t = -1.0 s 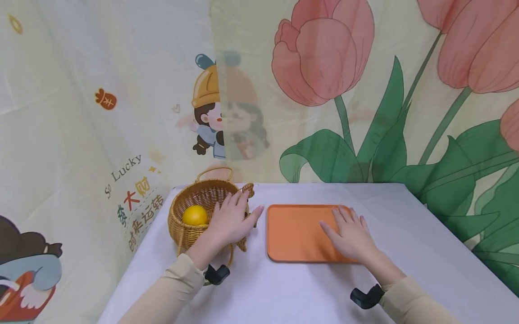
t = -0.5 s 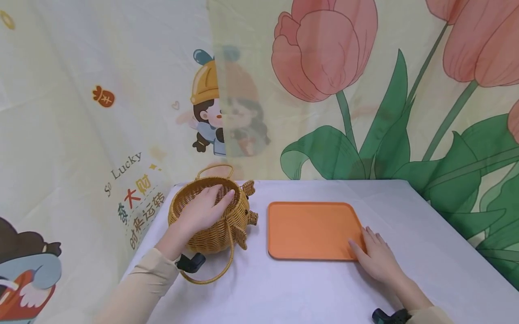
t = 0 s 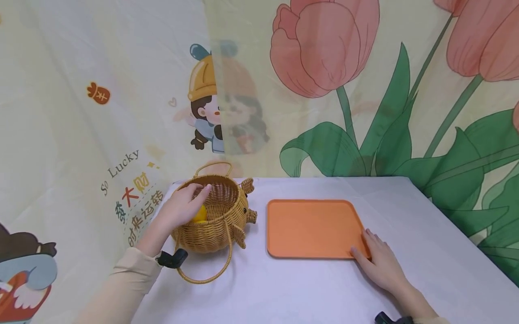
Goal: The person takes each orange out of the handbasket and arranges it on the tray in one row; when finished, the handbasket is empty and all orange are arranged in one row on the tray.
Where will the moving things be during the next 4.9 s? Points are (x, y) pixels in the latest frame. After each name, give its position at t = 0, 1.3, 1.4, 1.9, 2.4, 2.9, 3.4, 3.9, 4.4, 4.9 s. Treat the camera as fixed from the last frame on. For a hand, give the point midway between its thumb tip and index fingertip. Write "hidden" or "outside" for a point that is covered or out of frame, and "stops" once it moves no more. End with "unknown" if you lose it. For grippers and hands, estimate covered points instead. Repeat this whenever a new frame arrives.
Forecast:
yellow-orange fruit: (198, 214) (198, 214) (198, 214) (198, 214) (198, 214) (198, 214) (198, 214) (201, 209) (207, 208) (209, 207)
left hand: (204, 187) (210, 185) (210, 187) (207, 191) (205, 194) (203, 203) (205, 210) stops

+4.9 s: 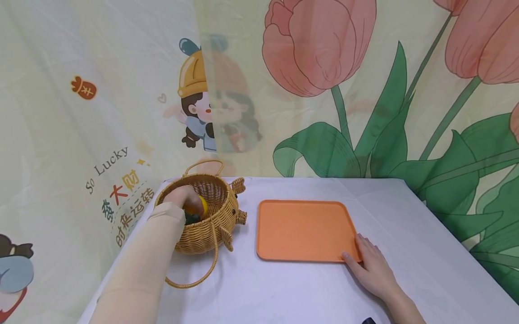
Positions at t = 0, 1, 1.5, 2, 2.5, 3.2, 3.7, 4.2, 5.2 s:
left hand: (196, 212) (197, 209) (197, 208) (197, 207) (197, 208) (199, 206) (198, 207) (199, 207) (203, 202)

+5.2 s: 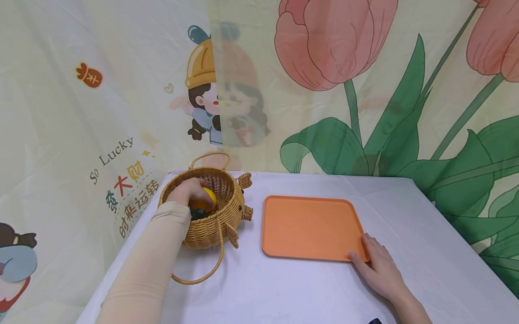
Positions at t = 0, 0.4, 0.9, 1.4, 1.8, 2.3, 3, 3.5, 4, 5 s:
yellow-orange fruit: (205, 199) (205, 199) (205, 199) (206, 197) (204, 196) (203, 194) (207, 191) (210, 186) (216, 182) (236, 175)
left hand: (209, 196) (208, 197) (208, 198) (208, 193) (207, 191) (208, 190) (211, 186) (211, 183) (218, 178) (238, 173)

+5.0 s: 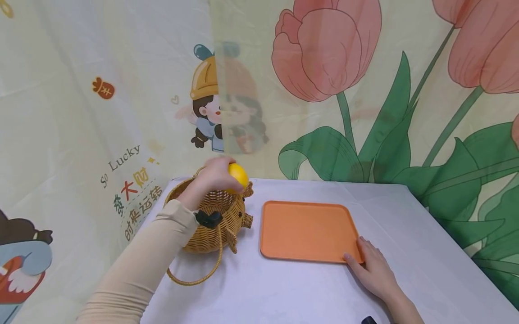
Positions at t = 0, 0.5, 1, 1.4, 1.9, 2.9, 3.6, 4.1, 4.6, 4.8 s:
yellow-orange fruit: (236, 178) (247, 177) (261, 182) (265, 183) (272, 188) (284, 198) (294, 207) (296, 209) (300, 211) (301, 212)
left hand: (238, 177) (248, 176) (262, 180) (266, 182) (273, 187) (285, 198) (294, 205) (297, 208) (300, 209) (303, 211)

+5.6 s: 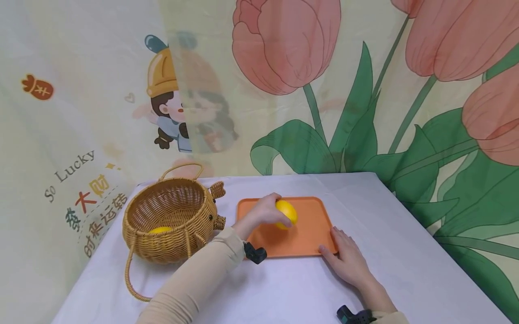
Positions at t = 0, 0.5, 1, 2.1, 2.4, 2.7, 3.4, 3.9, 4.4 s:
yellow-orange fruit: (285, 214) (292, 217) (300, 217) (310, 220) (311, 220) stops
left hand: (286, 211) (294, 215) (303, 216) (312, 219) stops

